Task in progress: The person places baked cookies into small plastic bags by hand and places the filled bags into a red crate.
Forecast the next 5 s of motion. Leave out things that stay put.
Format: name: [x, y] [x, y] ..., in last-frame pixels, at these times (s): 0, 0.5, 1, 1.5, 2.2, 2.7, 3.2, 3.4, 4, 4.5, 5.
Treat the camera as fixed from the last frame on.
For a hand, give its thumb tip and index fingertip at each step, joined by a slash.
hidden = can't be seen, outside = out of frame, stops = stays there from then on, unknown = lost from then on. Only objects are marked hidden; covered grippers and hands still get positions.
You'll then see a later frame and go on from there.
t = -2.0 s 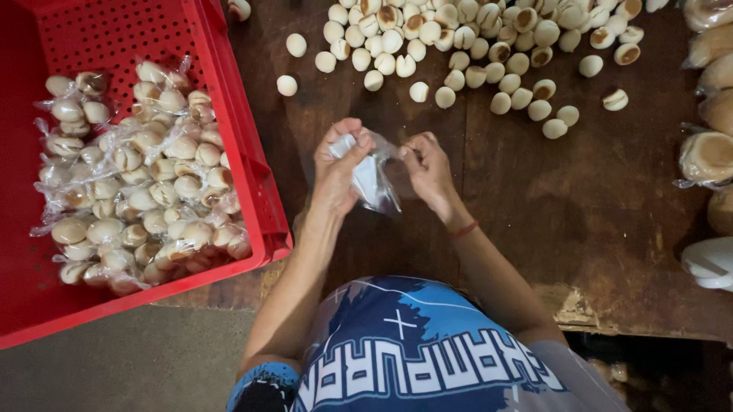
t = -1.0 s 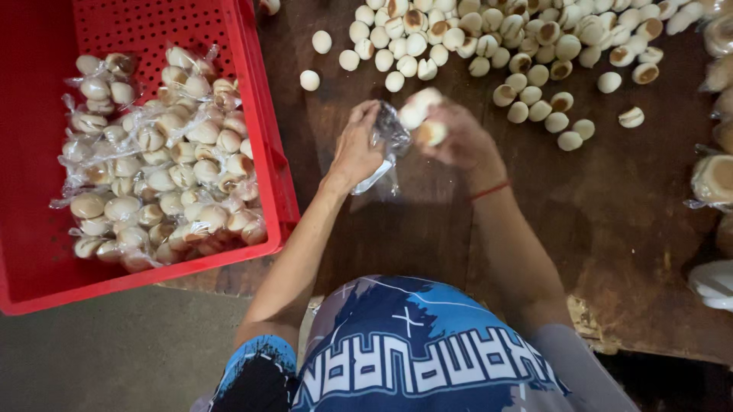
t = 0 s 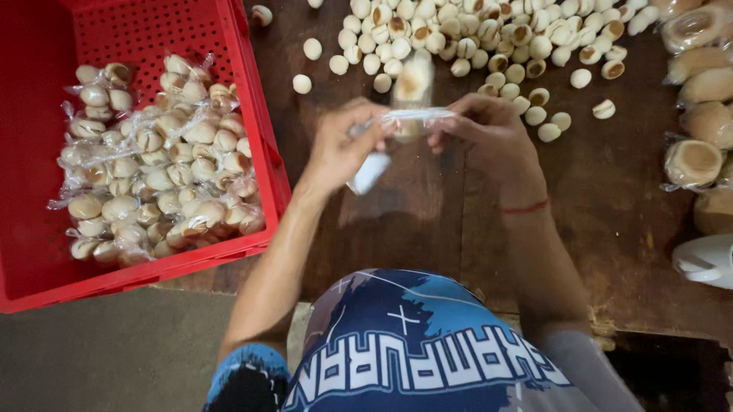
bundle of empty plastic bags: [368, 172] [358, 172] [318, 148] [371, 189] [300, 158] [376, 136] [395, 162] [381, 181] [382, 190] [381, 193] [382, 182]
small clear plastic bag: [412, 97] [385, 134] [408, 163] [392, 140] [338, 124] [70, 124] stops
small clear plastic bag: hidden hidden hidden hidden hidden hidden [408, 128] [415, 142] [413, 148] [416, 153] [403, 159]
handful of round cookies: [412, 80] [385, 143] [403, 168] [390, 146] [336, 126] [66, 111] hidden hidden hidden hidden hidden
left hand: [389, 126]/[394, 121] [380, 119]/[389, 127] [395, 138]/[398, 123] [387, 132]/[396, 137] [286, 103]/[279, 97] [390, 120]/[356, 75] [394, 125]/[393, 107] [393, 137]/[393, 120] [391, 144]/[394, 142] [399, 149]/[397, 149] [382, 137]/[383, 123]
right hand: [442, 122]/[437, 128] [402, 142]/[402, 138] [413, 127]/[406, 123] [401, 142]/[404, 123] [391, 153]/[389, 143] [389, 139]/[396, 110] [438, 114]/[426, 122] [445, 111]/[441, 122] [440, 119]/[442, 122] [438, 124]/[441, 128] [417, 147]/[421, 146]

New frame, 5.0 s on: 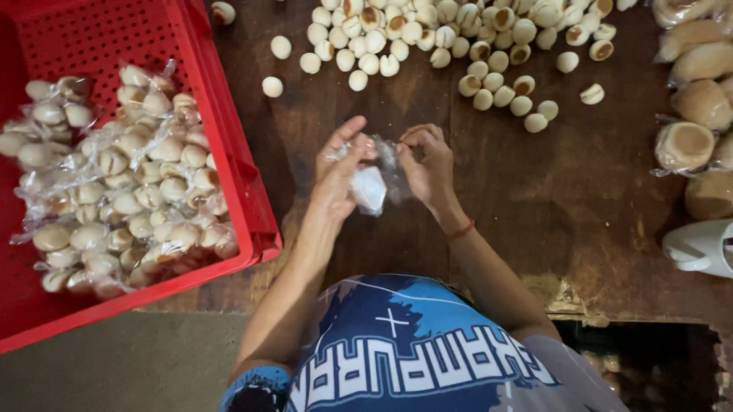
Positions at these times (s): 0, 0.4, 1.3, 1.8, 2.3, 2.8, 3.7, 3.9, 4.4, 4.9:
bundle of empty plastic bags: [366, 188] [365, 202] [376, 197] [372, 199] [275, 150] [300, 177] [337, 217] [290, 184] [352, 217] [191, 194]
small clear plastic bag: [387, 162] [395, 184] [418, 163] [398, 150] [396, 136] [380, 93] [392, 175] [389, 169] [391, 163] [150, 104]
handful of round cookies: [482, 85] [498, 74] [421, 155] [395, 156] [392, 176] [375, 101] [390, 194] [384, 187] [383, 187] [119, 130]
left hand: [363, 142]/[363, 125] [366, 166]/[381, 154] [392, 163]/[391, 126] [383, 163]/[391, 127] [377, 140]/[374, 111] [359, 131]/[358, 132] [378, 168]/[382, 175] [378, 159]/[375, 145] [374, 157]/[377, 155] [194, 139]/[69, 121]
right hand: [401, 148]/[405, 147] [463, 84]/[492, 61] [413, 136]/[405, 130] [398, 181]/[393, 160] [405, 146]/[408, 147] [406, 135]/[401, 134] [389, 145]/[380, 142] [393, 141]/[387, 139] [381, 159]/[381, 150] [350, 178]/[344, 165]

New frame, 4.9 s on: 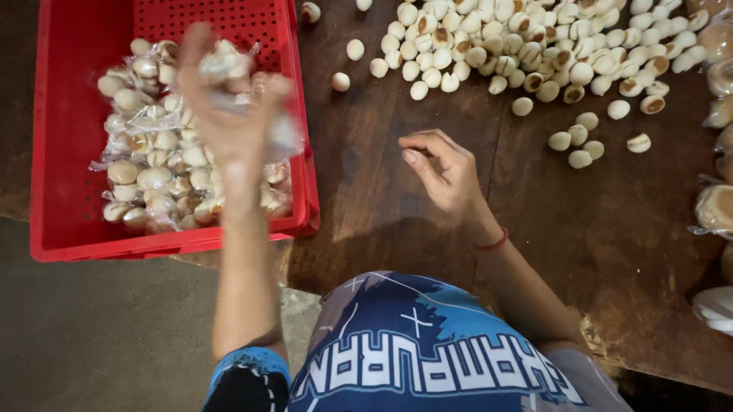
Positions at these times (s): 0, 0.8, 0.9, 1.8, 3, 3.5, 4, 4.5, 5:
bundle of empty plastic bags: [275, 132] [436, 151] [435, 161] [396, 183] [405, 182] [393, 201] [406, 195] [409, 194] [393, 155]
small clear plastic bag: [227, 63] [196, 61] stops
small clear plastic bag: hidden hidden [441, 128] [448, 147] [417, 149] [420, 155] [399, 151] [419, 134] [436, 124]
handful of round cookies: [227, 63] [207, 55] hidden hidden hidden hidden hidden hidden hidden
handful of round cookies: [577, 145] [577, 145] [577, 145] [577, 145] [569, 141] [571, 139] [462, 148] [451, 143] [435, 141]
left hand: [285, 85]/[203, 37] [438, 121]/[439, 115] [435, 124]/[438, 119] [428, 138]/[429, 137] [424, 142]/[423, 133] [415, 163]/[425, 145] [434, 163]/[448, 130] [434, 161]/[444, 123] [441, 121]/[458, 85]
right hand: [407, 154]/[404, 141] [456, 117]/[455, 120] [463, 116]/[455, 122] [470, 125]/[469, 133] [547, 143]/[594, 118] [548, 142]/[565, 132] [471, 129]/[454, 129] [446, 155]/[453, 131] [460, 151]/[464, 140]

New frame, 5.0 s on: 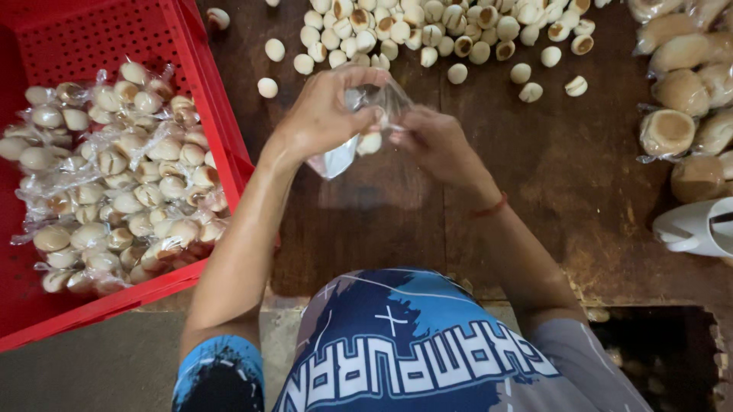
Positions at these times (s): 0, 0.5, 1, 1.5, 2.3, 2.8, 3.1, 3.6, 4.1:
bundle of empty plastic bags: [333, 159] [343, 173] [330, 195] [347, 182] [358, 145] [366, 118] [378, 142] [390, 161] [333, 164]
small clear plastic bag: [373, 117] [406, 123] [381, 148] [375, 127] [120, 85] [65, 145] stops
small clear plastic bag: hidden hidden hidden hidden hidden hidden hidden [386, 104] [402, 119]
handful of round cookies: [369, 137] [404, 127] [379, 152] [373, 138] [82, 98] [31, 159] hidden hidden hidden
left hand: [373, 115]/[381, 75] [359, 115]/[360, 103] [375, 136]/[379, 148] [363, 117]/[359, 112] [94, 75]/[88, 73] [331, 72]/[335, 43] [374, 104]/[376, 93] [370, 119]/[380, 108] [323, 109]/[324, 97]
right hand: [401, 139]/[402, 128] [423, 108]/[420, 113] [377, 128]/[374, 127] [378, 127]/[373, 122] [365, 126]/[364, 97] [372, 115]/[377, 109] [396, 108]/[395, 105] [397, 105]/[397, 105] [416, 95]/[414, 108]

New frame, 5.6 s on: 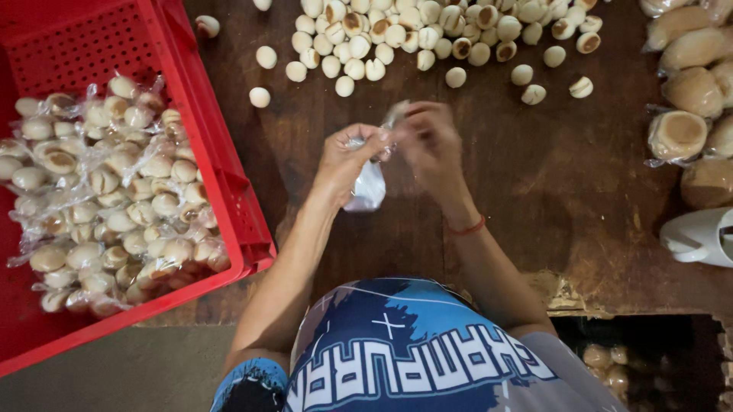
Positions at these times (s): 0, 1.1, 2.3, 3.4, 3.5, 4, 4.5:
bundle of empty plastic bags: [365, 185] [351, 193] [320, 168] [286, 172] [278, 163] [339, 197] [154, 150]
small clear plastic bag: [392, 128] [389, 168] [376, 111] [385, 148] [381, 149] [380, 128] [166, 74]
handful of round cookies: hidden [467, 74] [373, 145] [382, 161] [378, 162] [373, 143] [146, 87]
left hand: [383, 138]/[386, 140] [368, 153]/[370, 135] [362, 131]/[367, 81] [375, 141]/[370, 135] [369, 135]/[366, 123] [358, 136]/[359, 134] [164, 97]/[119, 82]
right hand: [398, 131]/[404, 123] [446, 79]/[465, 72] [401, 126]/[392, 123] [381, 120]/[371, 120] [383, 118]/[378, 118] [364, 136]/[367, 129] [336, 151]/[322, 128]

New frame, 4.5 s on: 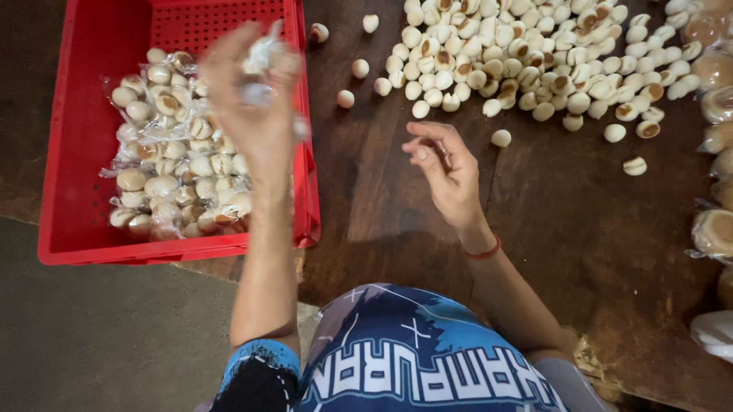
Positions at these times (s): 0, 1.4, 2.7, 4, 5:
bundle of empty plastic bags: [269, 103] [389, 191] [387, 194] [382, 185] [329, 150]
small clear plastic bag: [263, 55] [231, 87] stops
small clear plastic bag: hidden [463, 185] [406, 165] [411, 141] [424, 116]
handful of round cookies: [263, 55] [242, 87] hidden hidden hidden
handful of round cookies: hidden [508, 94] [500, 94] [409, 141] [424, 116]
left hand: [294, 62]/[266, 40] [405, 137]/[408, 126] [392, 157]/[396, 151] [414, 152]/[415, 120] [406, 102]/[400, 101]
right hand: [417, 146]/[411, 123] [456, 135]/[463, 141] [466, 115]/[489, 100] [420, 160]/[414, 143] [441, 132]/[439, 130]

